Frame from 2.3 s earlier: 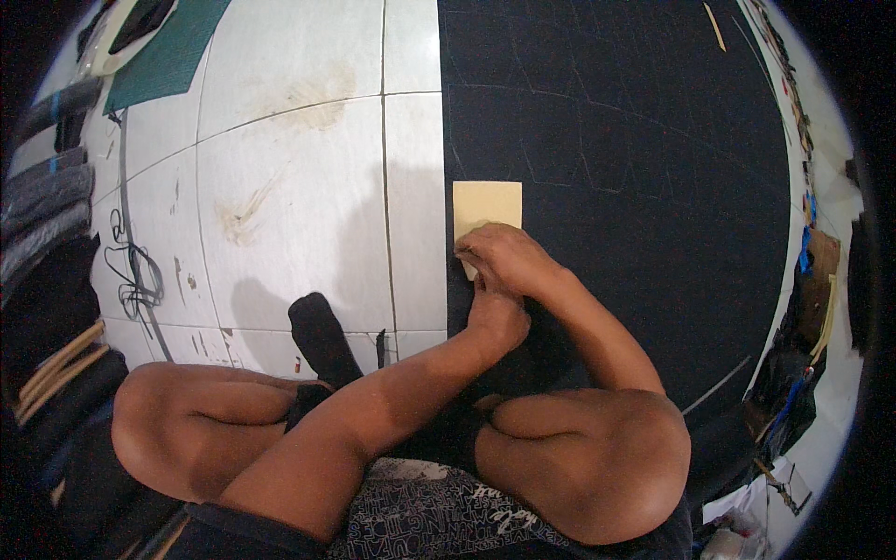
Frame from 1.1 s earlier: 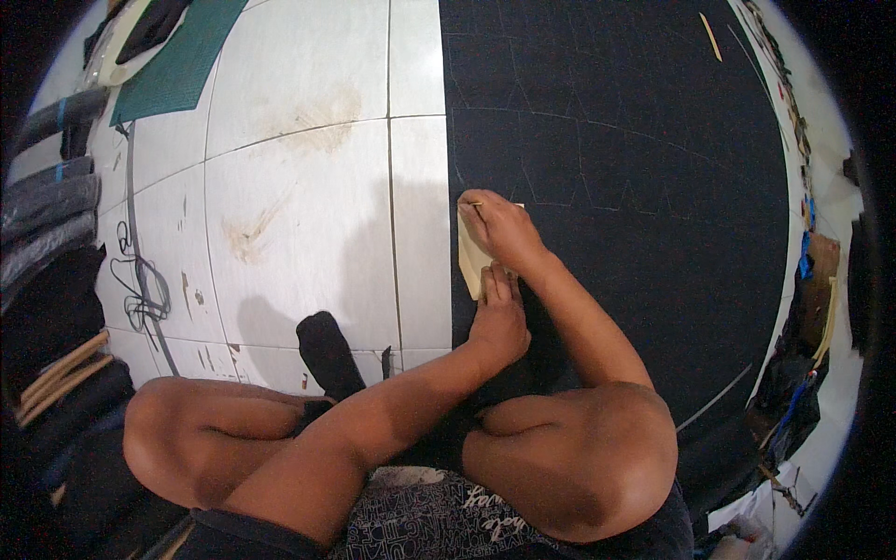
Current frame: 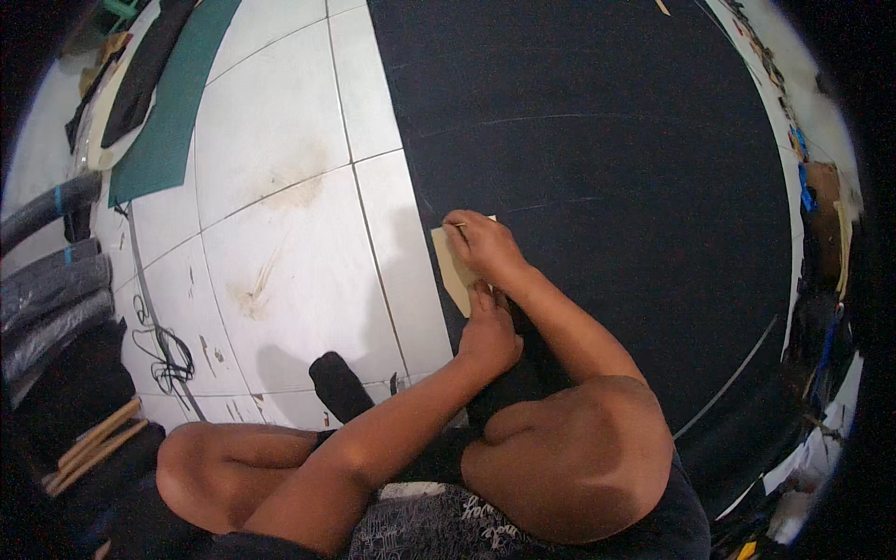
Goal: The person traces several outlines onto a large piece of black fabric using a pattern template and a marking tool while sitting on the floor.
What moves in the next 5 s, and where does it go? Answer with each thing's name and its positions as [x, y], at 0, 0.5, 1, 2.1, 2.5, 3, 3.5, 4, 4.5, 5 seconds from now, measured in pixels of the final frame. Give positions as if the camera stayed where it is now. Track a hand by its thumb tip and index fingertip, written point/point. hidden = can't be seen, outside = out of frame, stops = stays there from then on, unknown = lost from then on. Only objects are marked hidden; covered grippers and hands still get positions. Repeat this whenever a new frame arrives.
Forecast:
tan card pattern template: [456, 272] [482, 249] [525, 253] stops
thin yellow marking stick: [456, 224] [528, 268] [570, 277] stops
left hand: [517, 336]/[493, 290] [491, 305]/[496, 287] [493, 271]/[488, 238] [499, 268]/[495, 231] [498, 268]/[493, 232] [497, 266]/[494, 231] [498, 267]/[494, 232] [494, 269]/[487, 237] [500, 259]/[492, 226] [501, 261]/[494, 229]
right hand: [454, 226]/[455, 219] [507, 282]/[512, 269] [536, 290]/[550, 287] [540, 284]/[550, 286] [542, 284]/[553, 285] [542, 280]/[555, 283] [541, 283]/[551, 280] [545, 286]/[556, 279] [547, 285]/[558, 280] [549, 279]/[559, 278]

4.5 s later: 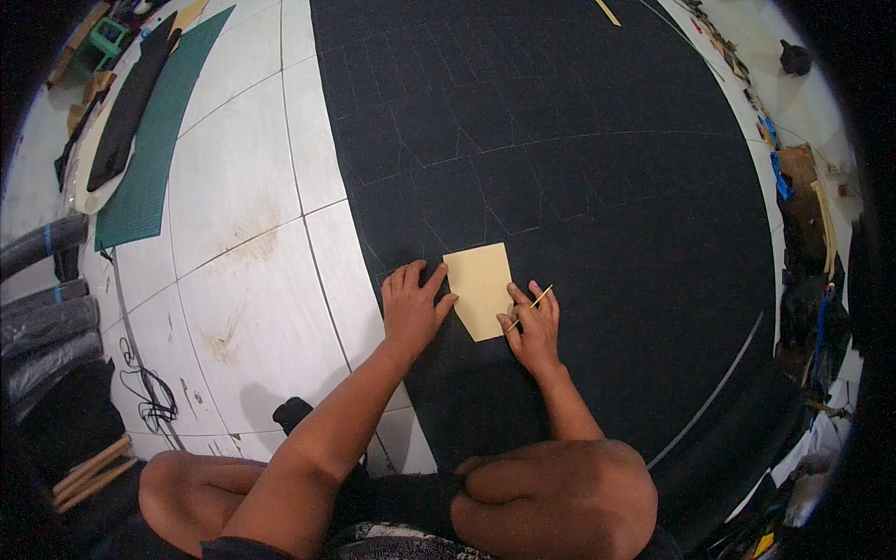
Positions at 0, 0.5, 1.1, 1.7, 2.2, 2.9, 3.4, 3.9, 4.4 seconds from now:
tan card pattern template: [480, 288] [480, 288] [479, 289] [480, 288] [480, 288] [489, 286] [490, 307] [490, 300] [490, 286]
thin yellow marking stick: [531, 308] [532, 305] [534, 305] [534, 304] [535, 304] [524, 255] [468, 251] [479, 244] [512, 238]
left hand: [452, 298]/[441, 266] [454, 300]/[444, 269] [453, 301]/[444, 270] [451, 297]/[443, 269] [453, 299]/[443, 269] [472, 298]/[471, 281] [472, 300]/[475, 278] [474, 301]/[475, 278] [484, 312]/[486, 269]
right hand: [503, 319]/[514, 313] [505, 313]/[515, 311] [507, 315]/[517, 312] [508, 314]/[518, 312] [507, 313]/[517, 312] [534, 254]/[519, 255] [463, 253]/[461, 248] [479, 249]/[478, 242] [512, 238]/[513, 235]

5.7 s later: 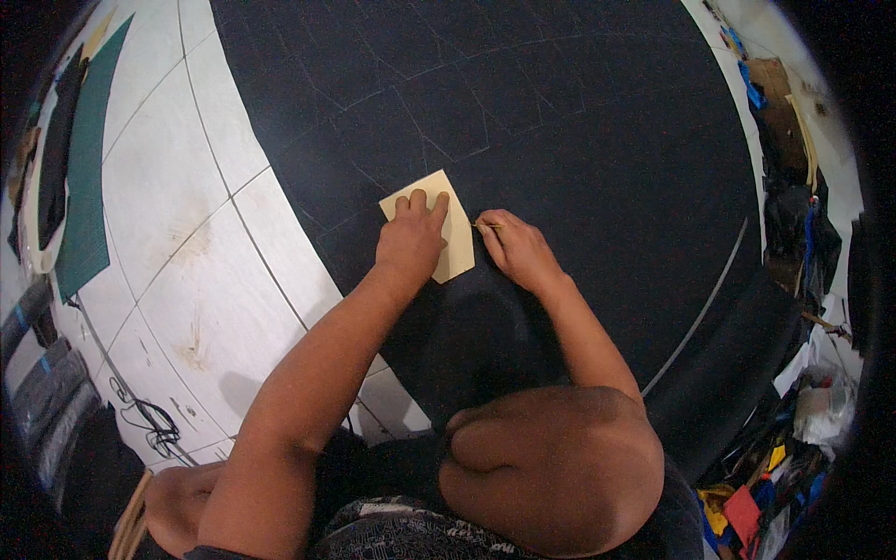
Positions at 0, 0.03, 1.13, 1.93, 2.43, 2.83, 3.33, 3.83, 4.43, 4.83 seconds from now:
tan card pattern template: [445, 227] [444, 227] [444, 226] [444, 223] [445, 228] [451, 228] [446, 229] [447, 225] [433, 220] [502, 166]
thin yellow marking stick: [486, 225] [485, 225] [493, 260] [429, 266] [444, 281] [454, 285] [468, 274] [498, 264] [452, 253] [526, 191]
left hand: [441, 245]/[445, 193] [441, 245]/[445, 193] [437, 239]/[445, 194] [416, 219]/[446, 198] [435, 233]/[447, 194] [440, 261]/[445, 196] [437, 262]/[443, 196] [438, 264]/[446, 195] [411, 213]/[413, 188] [310, 187]/[309, 179]
right hand: [484, 230]/[482, 218] [483, 230]/[482, 217] [490, 261]/[488, 254] [431, 275]/[429, 264] [449, 290]/[445, 278] [458, 292]/[456, 283] [470, 280]/[470, 272] [491, 267]/[492, 259] [451, 256]/[443, 239] [516, 200]/[514, 182]

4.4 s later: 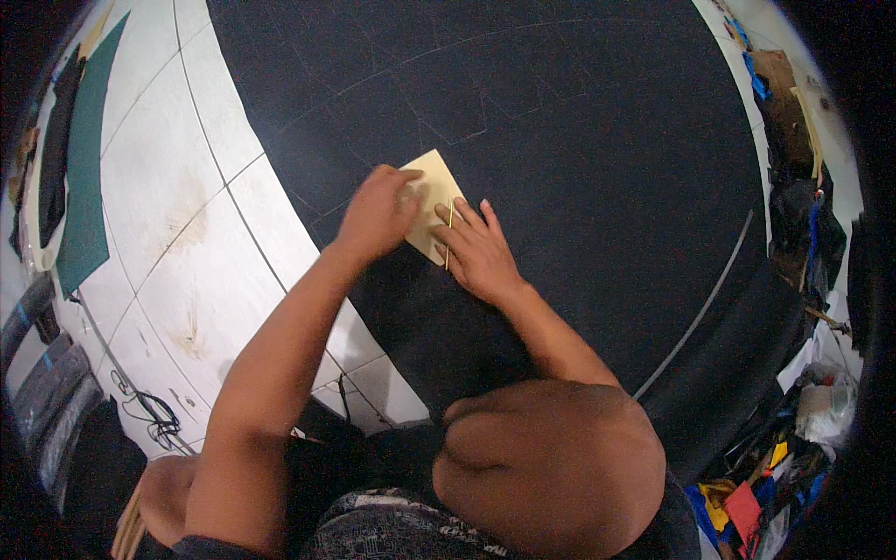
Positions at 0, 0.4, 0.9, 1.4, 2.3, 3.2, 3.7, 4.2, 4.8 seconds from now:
tan card pattern template: [430, 204] [501, 150] [499, 157] [499, 157] [506, 156] [488, 177] stops
thin yellow marking stick: [449, 238] [526, 175] [446, 51] outside [542, 146] [522, 170] stops
left hand: [408, 197]/[409, 172] [304, 172]/[303, 164] [502, 239]/[500, 237] [564, 228]/[565, 221] [460, 215]/[461, 182] [454, 203]/[436, 167] stops
right hand: [448, 241]/[441, 224] [516, 184]/[514, 166] [449, 88]/[456, 73] outside [533, 177]/[529, 153] [513, 198]/[508, 180] stops

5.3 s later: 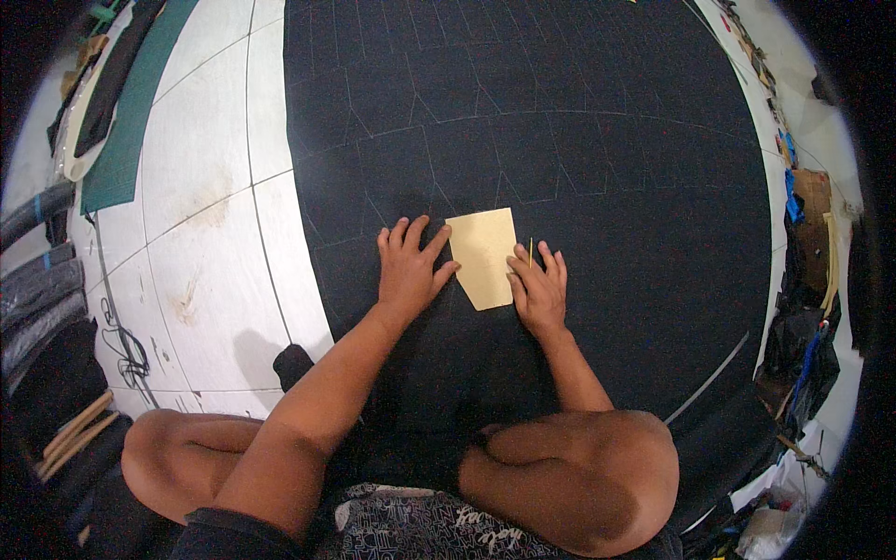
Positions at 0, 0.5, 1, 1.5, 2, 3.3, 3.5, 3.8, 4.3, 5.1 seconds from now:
tan card pattern template: [483, 256] [488, 256] [487, 243] [455, 240] [457, 241] [494, 239] [494, 239] [490, 242] [496, 246] [504, 254]
thin yellow marking stick: [531, 252] [535, 253] [530, 238] [466, 215] [473, 216] [526, 210] [523, 214] [524, 257] [527, 262] [537, 273]
left hand: [455, 266]/[446, 227] [464, 262]/[471, 232] [488, 268]/[484, 250] [489, 275]/[487, 243] [486, 273]/[487, 242] [482, 267]/[495, 231] [487, 268]/[499, 233] [485, 267]/[499, 230] [484, 270]/[500, 230] [486, 280]/[503, 229]
right hand: [513, 277]/[512, 259] [514, 276]/[514, 261] [539, 228]/[533, 212] [464, 217]/[461, 207] [470, 217]/[468, 208] [524, 210]/[523, 204] [519, 216]/[519, 208] [523, 260]/[522, 251] [526, 269]/[525, 259] [529, 276]/[529, 268]

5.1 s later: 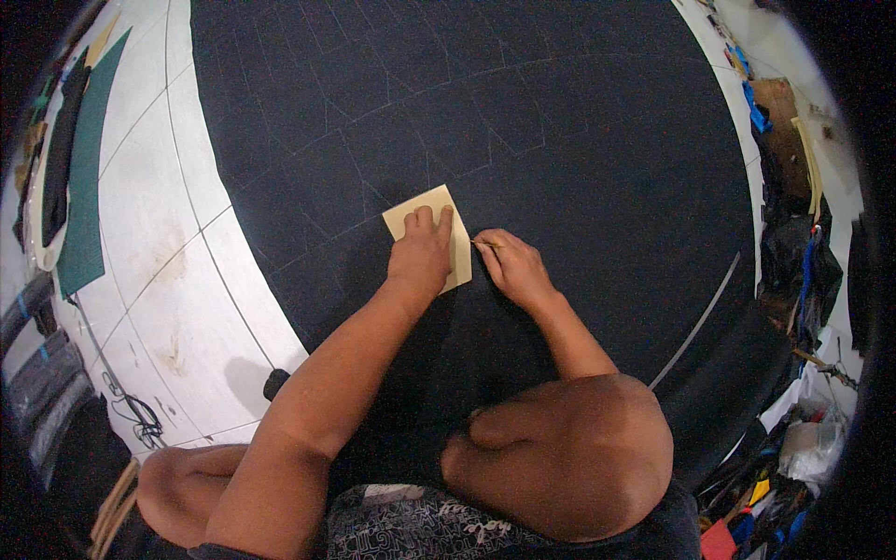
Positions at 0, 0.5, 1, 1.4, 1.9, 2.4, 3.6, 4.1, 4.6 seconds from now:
tan card pattern template: [445, 234] [448, 238] [444, 243] [443, 236] [445, 244] [442, 242] [443, 243] [436, 241] [496, 209]
thin yellow marking stick: [487, 244] [484, 270] [482, 273] [418, 274] [445, 293] [447, 299] [481, 280] [532, 253] [507, 251]
left hand: [438, 263]/[442, 208] [438, 264]/[441, 208] [431, 244]/[441, 209] [421, 232]/[441, 209] [422, 233]/[444, 210] [431, 259]/[441, 208] [433, 277]/[441, 207] [421, 267]/[419, 223] [472, 255]/[472, 219]
right hand: [479, 249]/[478, 240] [479, 273]/[479, 265] [473, 276]/[472, 269] [422, 283]/[419, 272] [439, 300]/[435, 288] [450, 305]/[447, 295] [475, 285]/[477, 274] [526, 254]/[521, 246] [498, 255]/[492, 235]

